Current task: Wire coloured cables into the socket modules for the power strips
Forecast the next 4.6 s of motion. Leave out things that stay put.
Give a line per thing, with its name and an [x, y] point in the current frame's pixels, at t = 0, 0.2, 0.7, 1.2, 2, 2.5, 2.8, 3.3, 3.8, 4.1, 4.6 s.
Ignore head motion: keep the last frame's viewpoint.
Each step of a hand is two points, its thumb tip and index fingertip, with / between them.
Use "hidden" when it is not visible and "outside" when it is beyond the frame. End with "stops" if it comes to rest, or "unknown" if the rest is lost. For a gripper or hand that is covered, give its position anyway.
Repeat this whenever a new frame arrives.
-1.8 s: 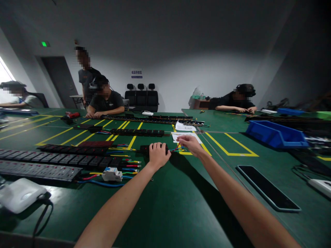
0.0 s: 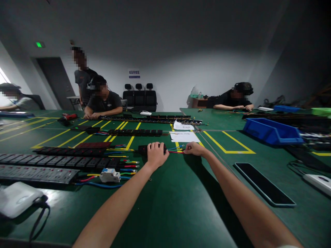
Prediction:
left hand: [167, 149]/[164, 145] [167, 149]/[164, 145] [168, 150]/[163, 142] stops
right hand: [183, 153]/[187, 152] [182, 153]/[187, 152] [177, 147]/[184, 153] [181, 137]/[181, 144] [181, 135]/[178, 143] [180, 138]/[177, 144] [179, 140]/[177, 144] [180, 142]/[178, 144] [181, 139]/[178, 144] [179, 141]/[178, 146] [184, 137]/[181, 143]

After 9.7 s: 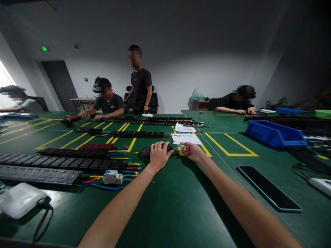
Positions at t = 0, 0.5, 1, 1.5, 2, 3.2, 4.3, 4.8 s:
black socket module with coloured wires: [156, 150] [156, 150] [156, 150] [157, 151] [156, 151] [154, 147] [117, 145] [109, 142]
left hand: [173, 150]/[169, 142] [173, 150]/[169, 143] [173, 151]/[169, 143] [174, 154]/[170, 147] [171, 152]/[170, 147] [155, 151]/[158, 146] [131, 144]/[128, 142] [116, 142]/[115, 137]
right hand: [184, 143]/[181, 142] [183, 142]/[181, 142] [182, 144]/[181, 144] [192, 142]/[191, 145] [186, 146]/[187, 149] [191, 143]/[190, 146] [189, 146]/[189, 148] [188, 146]/[188, 149]

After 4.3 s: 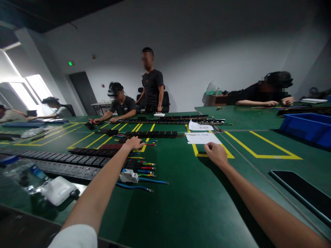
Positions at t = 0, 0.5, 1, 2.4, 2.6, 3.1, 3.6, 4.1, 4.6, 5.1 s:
black socket module with coloured wires: [131, 145] [124, 142] stops
dark red socket module with coloured wires: [110, 147] [110, 147] [114, 146] [139, 147] [138, 147] [157, 145] [163, 149] stops
left hand: [144, 144]/[142, 142] [131, 141]/[129, 137] [122, 143]/[115, 144] [141, 153]/[141, 145] [135, 153]/[140, 145] [154, 151]/[157, 143] [179, 152]/[174, 144] stops
right hand: [206, 145]/[205, 147] [205, 146]/[205, 149] [205, 146]/[205, 149] [204, 145]/[204, 149] [205, 146]/[204, 149] [203, 146]/[204, 149] [200, 149]/[201, 151] [193, 151]/[193, 151] stops

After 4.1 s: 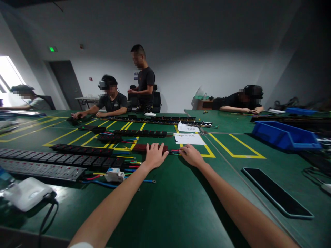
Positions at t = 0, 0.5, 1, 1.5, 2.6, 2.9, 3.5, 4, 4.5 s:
right hand: [180, 151]/[180, 151] [179, 149]/[180, 150] [180, 149]/[180, 151] [182, 149]/[185, 153] [180, 149]/[181, 147] [178, 149]/[179, 146] [179, 148]/[180, 146] [179, 147]/[178, 145] [178, 149]/[178, 145]

